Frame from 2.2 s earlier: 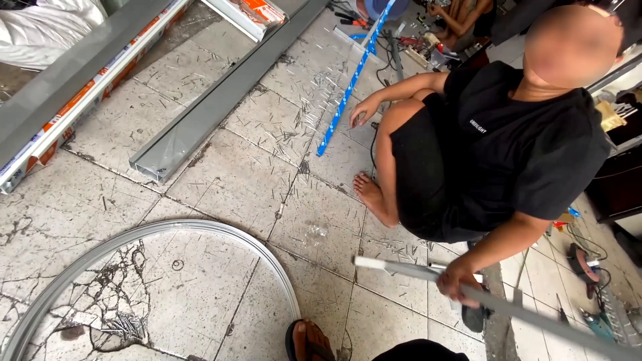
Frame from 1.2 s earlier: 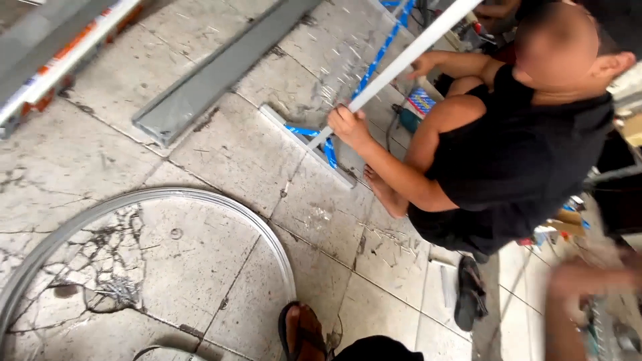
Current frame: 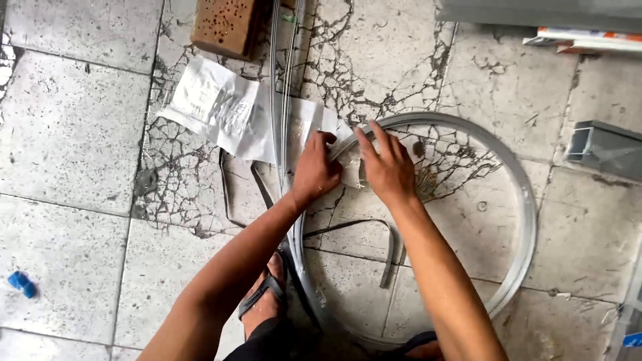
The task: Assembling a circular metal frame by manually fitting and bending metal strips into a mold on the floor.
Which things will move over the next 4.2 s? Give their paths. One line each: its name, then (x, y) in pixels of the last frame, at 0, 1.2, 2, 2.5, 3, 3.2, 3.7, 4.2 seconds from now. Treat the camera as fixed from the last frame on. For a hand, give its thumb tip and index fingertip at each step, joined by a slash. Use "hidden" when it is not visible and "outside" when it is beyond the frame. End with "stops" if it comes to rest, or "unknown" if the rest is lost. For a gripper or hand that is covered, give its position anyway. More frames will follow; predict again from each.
coil of silver metal strips: (421, 118) (591, 159) (456, 169) (478, 225) (471, 223) (510, 178) (446, 116) (488, 125)
left hand: (333, 165)/(335, 143) (343, 178)/(335, 173) (358, 215)/(364, 204) (372, 233)/(381, 210) (384, 239)/(378, 206) (367, 212)/(374, 200) (341, 168)/(339, 167) (334, 159)/(327, 151)
right hand: (366, 155)/(360, 136) (370, 162)/(360, 160) (427, 143)/(416, 146) (375, 172)/(415, 203) (379, 189)/(394, 200) (383, 169)/(388, 165) (445, 188)/(449, 169) (449, 356)/(453, 348)

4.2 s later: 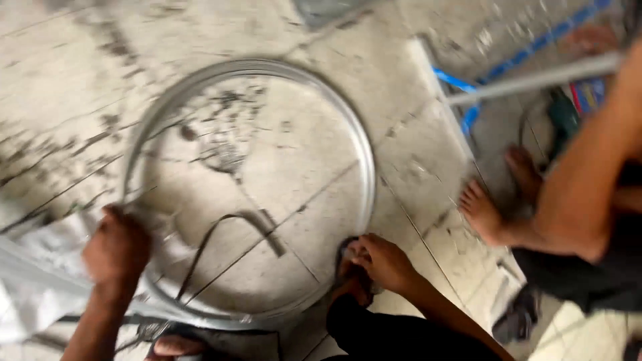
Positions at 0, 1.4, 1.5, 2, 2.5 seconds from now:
coil of silver metal strips: (206, 76) (185, 96) (185, 96) (141, 125) (83, 244)
left hand: (131, 220)/(121, 218) (145, 271)/(118, 242) (168, 287)/(160, 254) (133, 310)/(93, 296) (111, 284)/(90, 292)
right hand: (362, 255)/(361, 246) (385, 272)/(384, 262) (389, 220)/(394, 218) (344, 146)/(357, 143) (256, 304)/(254, 296)

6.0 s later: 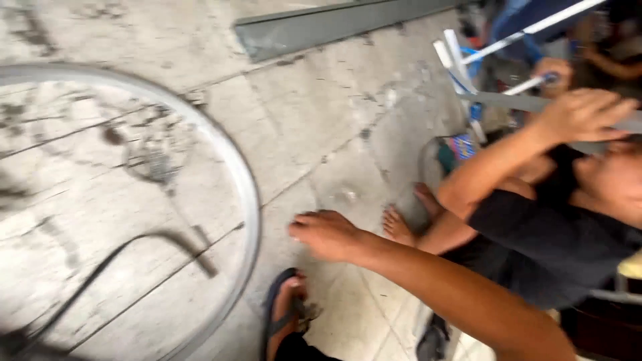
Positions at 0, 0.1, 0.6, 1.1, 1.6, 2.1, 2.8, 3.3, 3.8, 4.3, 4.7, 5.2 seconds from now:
right hand: (310, 234)/(303, 228) (311, 236)/(299, 232) (158, 162)/(157, 162) outside outside outside/(14, 297) outside outside outside outside outside outside

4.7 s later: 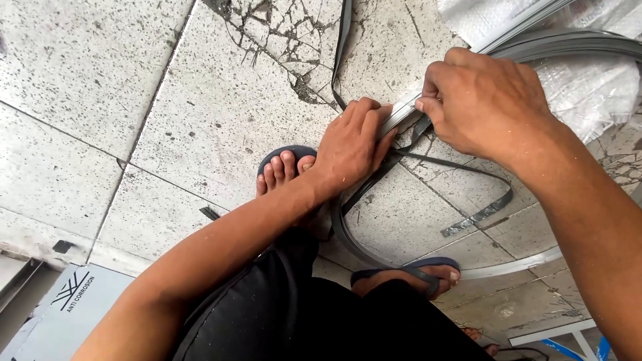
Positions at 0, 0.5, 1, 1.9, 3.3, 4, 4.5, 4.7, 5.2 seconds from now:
coil of silver metal strips: (567, 43) (570, 44) (508, 55) (596, 43) (545, 50) (593, 54) (568, 52) (556, 58) (599, 44)
left hand: (395, 131)/(386, 110) (396, 132)/(388, 110) (394, 132)/(388, 110) (409, 106)/(425, 71) (421, 109)/(421, 94) (427, 98)/(424, 89) (399, 110)/(424, 96) (418, 109)/(426, 98) (424, 82)/(418, 85)
right hand: (420, 107)/(437, 103) (419, 103)/(433, 101) (527, 56)/(533, 65) (460, 136)/(470, 140) (492, 133)/(491, 135) (517, 144)/(511, 143) (519, 148)/(514, 144) (518, 146)/(514, 142) (479, 115)/(469, 117)

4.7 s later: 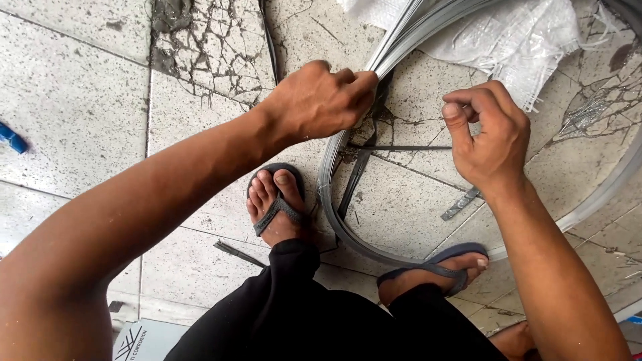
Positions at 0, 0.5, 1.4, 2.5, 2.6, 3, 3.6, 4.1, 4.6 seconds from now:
coil of silver metal strips: (451, 14) outside outside (564, 15) (570, 18) (631, 75) (612, 107) (626, 83) (633, 56)
clear plastic wrap scrap: hidden hidden hidden (361, 106) (362, 109) (402, 130) (412, 137) hidden hidden
left hand: (351, 99)/(355, 88) (340, 75)/(336, 79) (349, 110)/(349, 107) (338, 120)/(350, 129) (352, 137)/(359, 148) (398, 190)/(378, 180) (400, 201)/(390, 187) (399, 194)/(374, 192) (388, 184)/(377, 180)
right hand: (447, 103)/(449, 101) (402, 87)/(402, 92) (327, 146)/(353, 129) (381, 147)/(379, 124) (383, 144)/(378, 127) (431, 101)/(385, 70) (417, 136)/(404, 158) (408, 141)/(406, 143) (412, 121)/(368, 86)

